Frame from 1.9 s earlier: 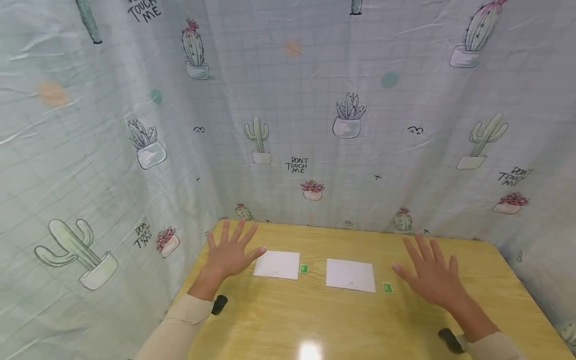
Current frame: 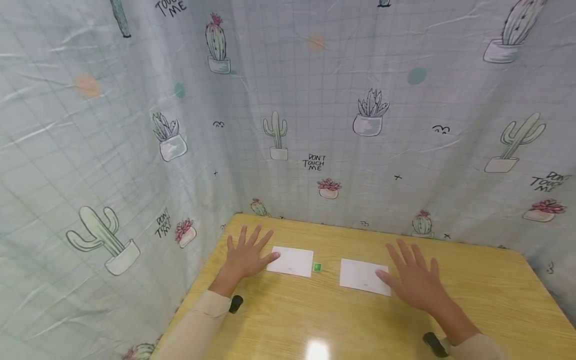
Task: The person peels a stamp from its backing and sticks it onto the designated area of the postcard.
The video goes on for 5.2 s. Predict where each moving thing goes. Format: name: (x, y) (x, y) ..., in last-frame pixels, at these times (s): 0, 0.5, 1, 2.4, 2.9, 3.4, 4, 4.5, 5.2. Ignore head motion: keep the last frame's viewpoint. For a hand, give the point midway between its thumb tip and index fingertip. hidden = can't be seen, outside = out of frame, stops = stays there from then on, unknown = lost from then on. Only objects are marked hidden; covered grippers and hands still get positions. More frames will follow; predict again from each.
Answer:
right hand: (381, 258) (374, 258) (367, 260) (351, 263) (344, 265) unknown

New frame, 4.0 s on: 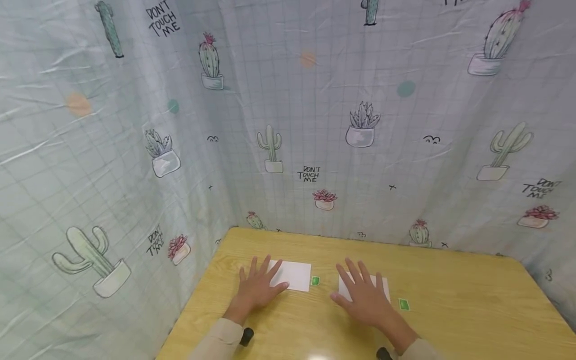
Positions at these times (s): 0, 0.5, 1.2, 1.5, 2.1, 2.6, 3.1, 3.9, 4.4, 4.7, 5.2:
right hand: (331, 280) (328, 280) (321, 281) (319, 281) (315, 282) stops

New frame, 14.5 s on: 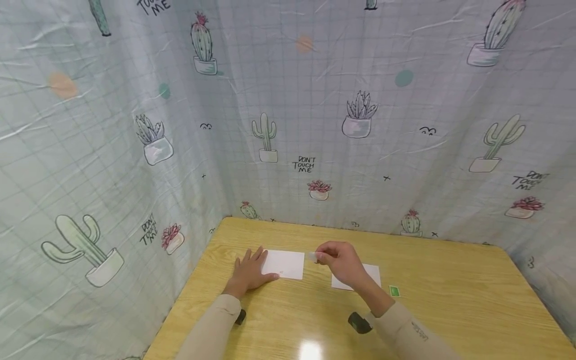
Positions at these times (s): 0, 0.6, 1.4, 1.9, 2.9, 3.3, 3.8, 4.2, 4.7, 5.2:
left hand: (270, 264) (270, 263) (272, 263) (273, 262) (283, 254) (284, 252) (287, 253) (292, 255) (296, 257) (300, 259)

